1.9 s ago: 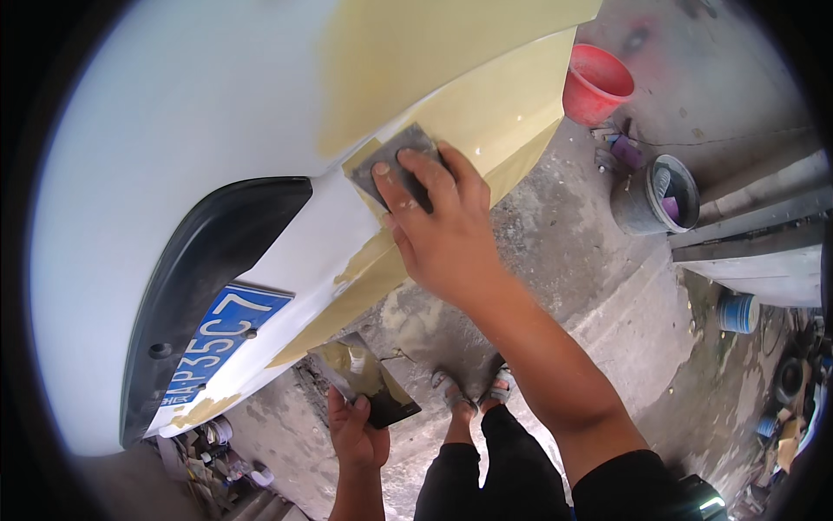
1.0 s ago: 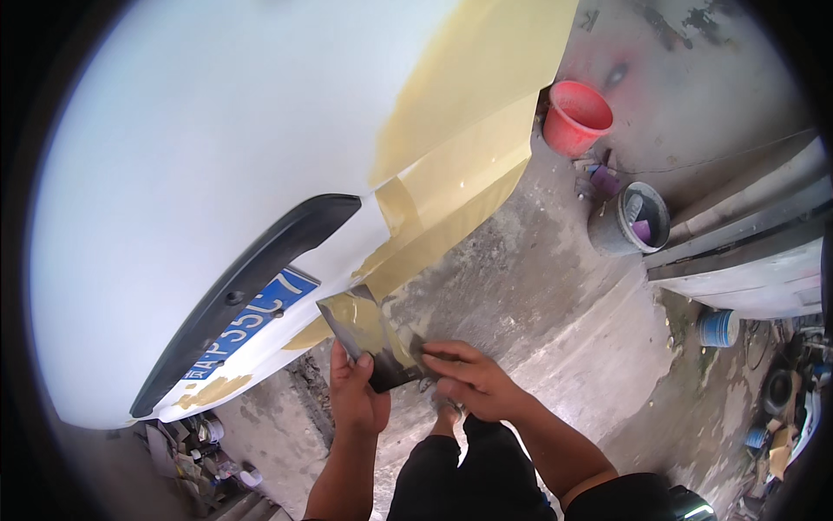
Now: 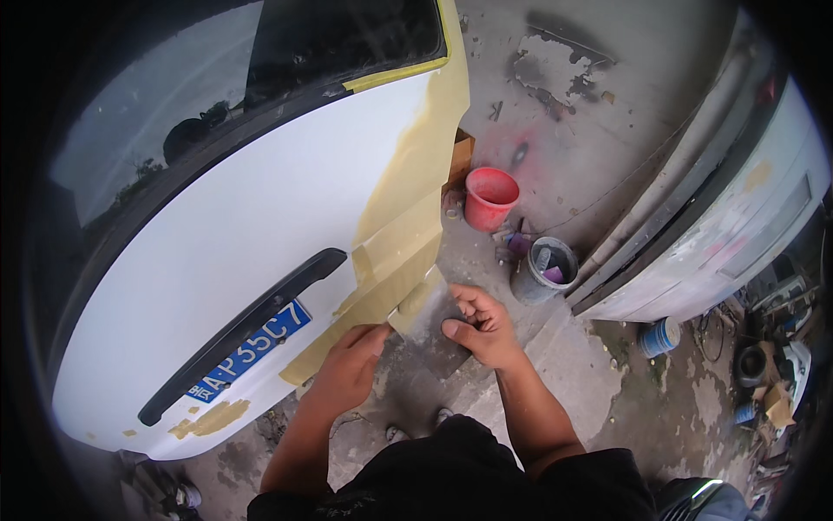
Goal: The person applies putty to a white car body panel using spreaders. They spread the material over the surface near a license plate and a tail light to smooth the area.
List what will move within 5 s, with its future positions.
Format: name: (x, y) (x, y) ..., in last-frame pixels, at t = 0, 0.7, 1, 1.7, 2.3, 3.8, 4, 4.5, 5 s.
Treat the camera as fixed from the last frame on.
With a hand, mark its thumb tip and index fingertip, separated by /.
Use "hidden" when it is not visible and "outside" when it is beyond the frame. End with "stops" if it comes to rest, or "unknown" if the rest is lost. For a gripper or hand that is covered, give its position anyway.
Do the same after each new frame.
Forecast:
metal putty spreader: (433, 323) (469, 242) (456, 245) (435, 248) (384, 243) (378, 258) (379, 262) (382, 275) (382, 285)
metal spreader with putty blob: (394, 317) (409, 281) (433, 253) (344, 329) (321, 305) stops
left hand: (381, 350)/(390, 324) (404, 296)/(395, 271) (437, 272)/(423, 248) (342, 335)/(338, 331) (314, 311)/(313, 303) stops
right hand: (444, 325)/(445, 284) (482, 275)/(464, 248) (477, 268)/(458, 252) (443, 265)/(432, 244) (387, 259)/(382, 240) (384, 273)/(375, 256) (385, 278)/(376, 261) (388, 290)/(380, 273) (397, 294)/(386, 280)

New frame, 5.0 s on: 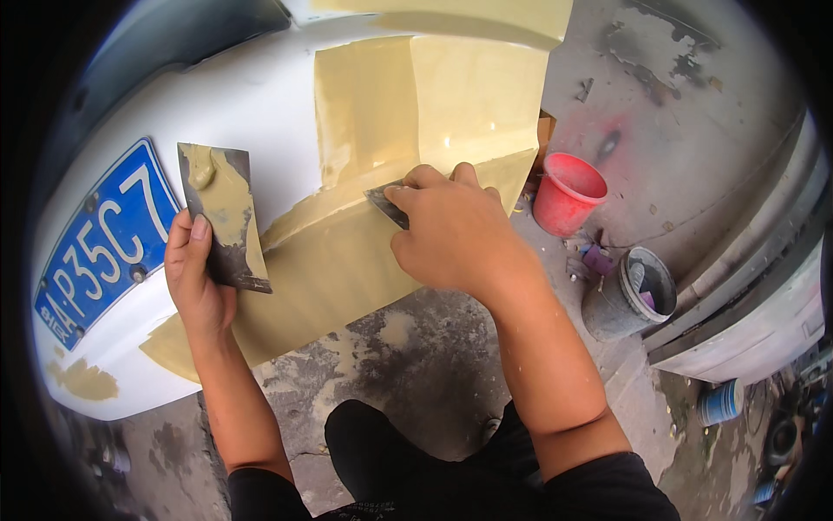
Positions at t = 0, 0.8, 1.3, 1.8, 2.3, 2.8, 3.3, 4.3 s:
metal putty spreader: (394, 203) (391, 279) (400, 263) (406, 184) (398, 191) (402, 220) (386, 223) (427, 204)
metal spreader with putty blob: (224, 216) (305, 259) (287, 240) (235, 235) stops
left hand: (201, 225)/(208, 201) (290, 275)/(291, 253) (273, 274)/(265, 252) (220, 259)/(216, 238) stops
right hand: (426, 230)/(407, 199) (417, 324)/(382, 287) (427, 301)/(391, 261) (414, 224)/(401, 178) (414, 226)/(401, 183) (415, 266)/(400, 214) (392, 272)/(374, 217) (434, 253)/(423, 202)

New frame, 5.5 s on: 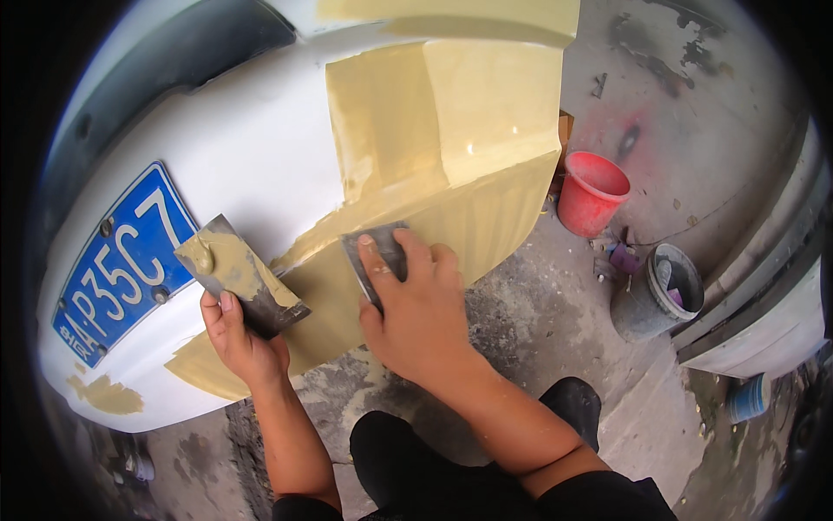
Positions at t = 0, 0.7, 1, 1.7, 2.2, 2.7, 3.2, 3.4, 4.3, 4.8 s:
metal putty spreader: (377, 259) (492, 165) (452, 192) (466, 238) (512, 119) (451, 70) (451, 72) (449, 90) (454, 184) (465, 206)
metal spreader with putty blob: (242, 276) (244, 276) (240, 280) (350, 246) (293, 249) (291, 260) (292, 259) (290, 259) (287, 257) (290, 251)
left hand: (224, 295)/(222, 274) (226, 297)/(223, 276) (224, 300)/(220, 279) (333, 276)/(329, 243) (271, 269)/(270, 246) (272, 282)/(269, 258) (274, 279)/(274, 260) (272, 280)/(270, 261) (267, 280)/(265, 256) (271, 273)/(270, 250)
right hand: (384, 295)/(383, 237) (483, 205)/(484, 155) (471, 233)/(455, 187) (487, 292)/(460, 238) (516, 164)/(506, 108) (456, 116)/(451, 63) (459, 117)/(449, 67) (462, 137)/(449, 85) (477, 218)/(460, 179) (492, 239)/(473, 198)

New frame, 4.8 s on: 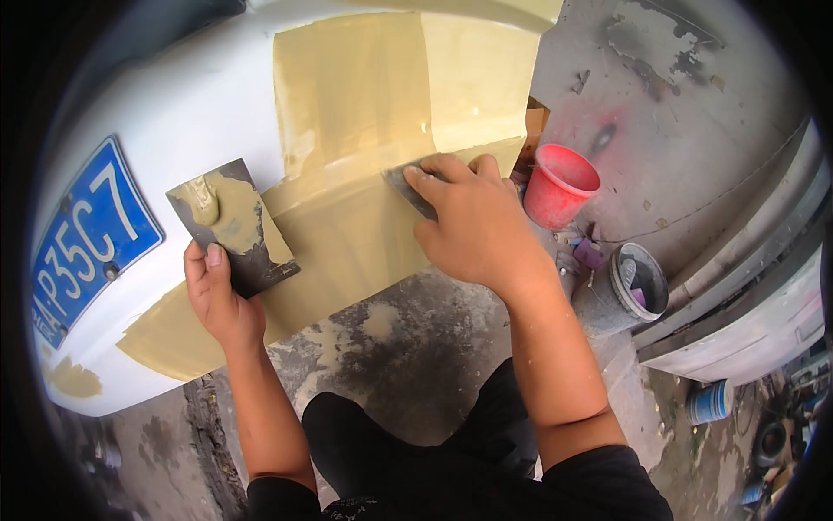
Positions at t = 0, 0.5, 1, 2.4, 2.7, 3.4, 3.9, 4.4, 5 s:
metal putty spreader: (414, 186) (405, 281) (443, 52) (431, 178) (454, 214) (506, 143) (455, 46) (440, 50) (442, 77)
metal spreader with putty blob: (233, 227) (308, 245) (256, 231) (258, 225) (272, 224) (299, 198) (296, 208) stops
left hand: (213, 249)/(214, 226) (282, 267)/(280, 237) (237, 249)/(235, 223) (238, 245)/(237, 220) (253, 247)/(247, 219) (288, 229)/(270, 194) (287, 234)/(273, 200) stops
right hand: (439, 223)/(424, 179) (420, 319)/(395, 278) (438, 93)/(448, 39) (445, 221)/(436, 170) (454, 256)/(450, 201) (505, 184)/(505, 129) (455, 89)/(453, 40) (445, 92)/(441, 44) (451, 122)/(442, 73)

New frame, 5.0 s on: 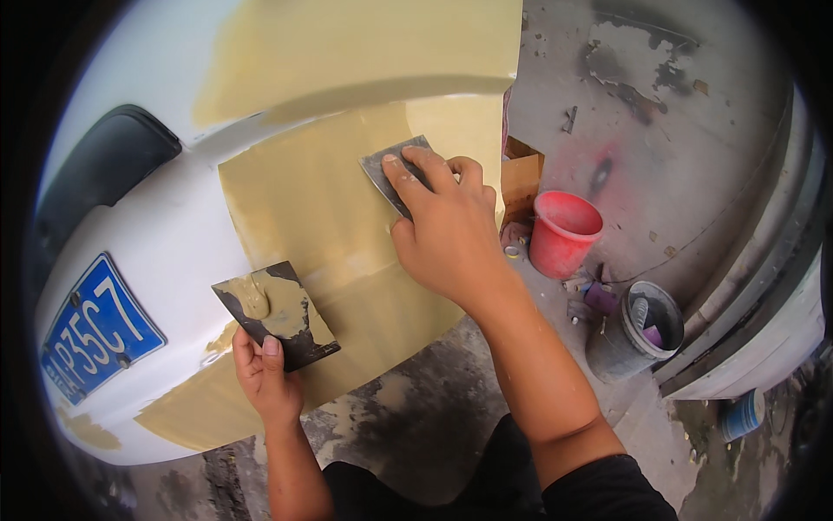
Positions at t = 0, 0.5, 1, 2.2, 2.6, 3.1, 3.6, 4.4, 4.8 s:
metal putty spreader: (400, 172) (414, 244) (417, 259) (463, 390) (488, 373) (481, 353) (468, 342) (446, 126) (442, 129)
metal spreader with putty blob: (276, 315) (274, 314) (277, 318) (379, 345) (413, 373) (445, 398) (430, 340) (305, 312) (303, 312)
left hand: (270, 343)/(255, 309) (268, 342)/(253, 309) (269, 345)/(254, 312) (386, 390)/(359, 342) (435, 400)/(447, 370) (423, 406)/(427, 375) (428, 375)/(419, 342) (302, 333)/(291, 307) (299, 334)/(290, 310)
right hand: (415, 220)/(399, 167) (430, 283)/(413, 237) (448, 285)/(428, 258) (477, 390)/(472, 352) (501, 364)/(498, 326) (513, 368)/(488, 351) (490, 380)/(468, 357) (453, 168)/(447, 119) (448, 171)/(439, 123)

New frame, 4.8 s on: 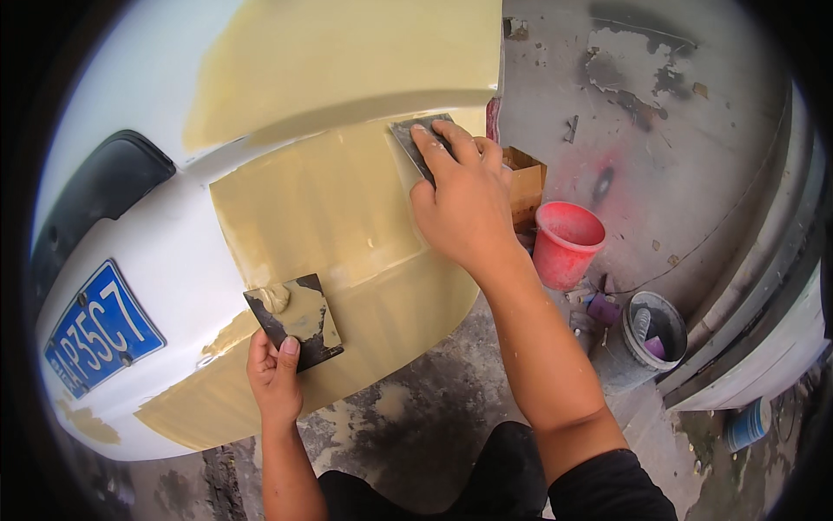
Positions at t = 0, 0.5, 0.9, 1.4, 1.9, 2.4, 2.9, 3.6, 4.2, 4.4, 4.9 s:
metal putty spreader: (423, 145) (419, 141) (421, 189) (435, 241) (439, 256) (448, 273) (423, 282) (394, 300) (425, 281) (443, 268) (397, 383)
metal spreader with putty blob: (294, 320) (297, 321) (294, 323) (293, 321) (295, 318) (293, 317) (293, 318) (294, 318) (293, 316) (293, 317) (333, 335)
left hand: (290, 341)/(282, 318) (293, 340)/(285, 318) (291, 341)/(282, 319) (290, 344)/(281, 321) (291, 340)/(281, 314) (288, 335)/(279, 311) (289, 336)/(280, 314) (290, 334)/(280, 310) (289, 336)/(279, 310) (288, 336)/(279, 311) (337, 363)/(325, 335)
right hand: (429, 185)/(420, 138) (426, 180)/(418, 134) (434, 229)/(419, 183) (449, 276)/(433, 235) (460, 284)/(444, 248) (458, 310)/(447, 265) (430, 322)/(420, 276) (397, 342)/(383, 295) (433, 317)/(422, 275) (451, 306)/(442, 263) (416, 413)/(396, 378)

